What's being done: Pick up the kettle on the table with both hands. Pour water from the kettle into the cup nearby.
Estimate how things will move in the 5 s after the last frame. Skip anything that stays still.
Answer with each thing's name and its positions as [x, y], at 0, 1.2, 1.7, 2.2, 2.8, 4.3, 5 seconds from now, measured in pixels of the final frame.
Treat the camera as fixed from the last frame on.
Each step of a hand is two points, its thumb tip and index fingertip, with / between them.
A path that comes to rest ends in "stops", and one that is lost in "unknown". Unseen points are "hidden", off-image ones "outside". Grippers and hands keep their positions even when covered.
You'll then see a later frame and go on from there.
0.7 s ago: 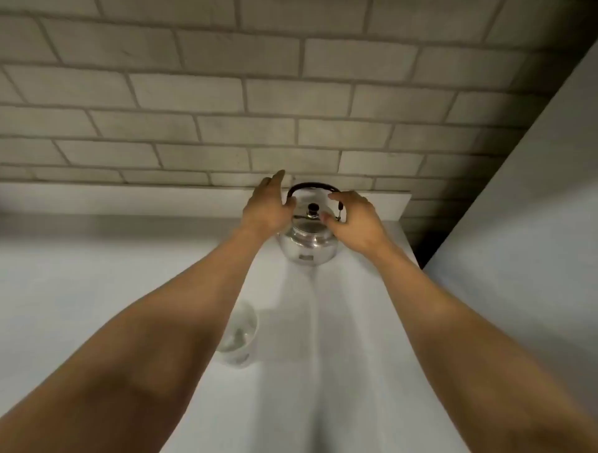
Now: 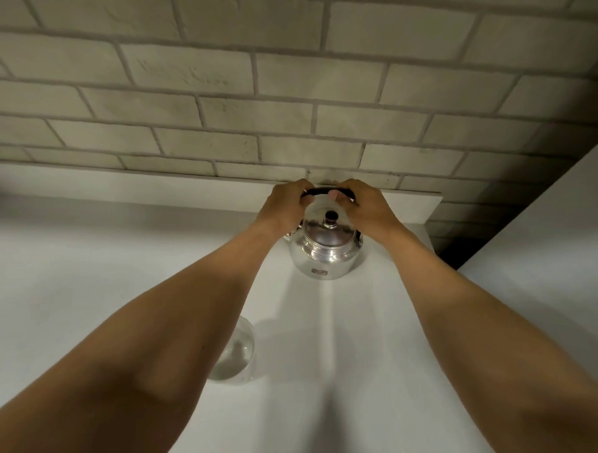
silver kettle with black handle: [325, 244] [341, 430] [339, 410] [330, 406] [335, 404] [358, 404] [352, 390]
left hand: [308, 196]/[311, 193] [336, 447]/[337, 369] [336, 421]/[322, 348] [329, 411]/[309, 338] [324, 398]/[309, 336] [337, 391]/[322, 334] [329, 378]/[313, 321]
right hand: [333, 193]/[331, 194] [341, 355]/[346, 325] [305, 339]/[313, 305] [258, 341]/[271, 309] [227, 338]/[243, 313] [219, 335]/[237, 300] [212, 325]/[232, 289]

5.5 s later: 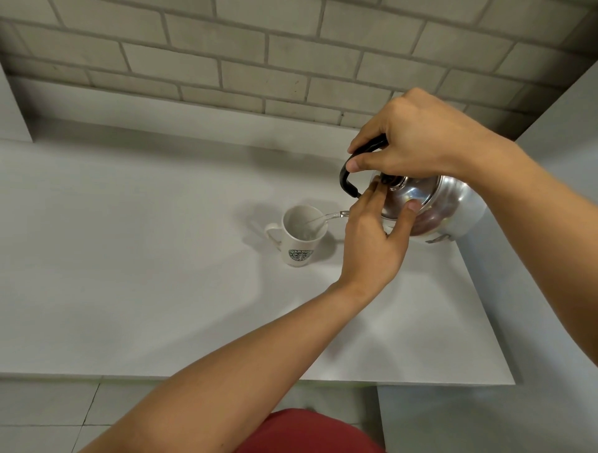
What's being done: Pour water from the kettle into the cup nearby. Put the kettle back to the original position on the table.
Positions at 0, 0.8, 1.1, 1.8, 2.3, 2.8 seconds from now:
silver kettle with black handle: [425, 200] [413, 209] [402, 223] [406, 231] [391, 181] [364, 155]
left hand: [408, 197]/[395, 175] [401, 204]/[387, 181] [404, 225]/[386, 191] [400, 180]/[403, 160] [379, 127]/[385, 125] [348, 122]/[352, 119]
right hand: [345, 162]/[346, 150] [353, 160]/[354, 149] [377, 168]/[377, 158] [435, 178]/[443, 166] [446, 135]/[439, 125] [399, 123]/[394, 113]

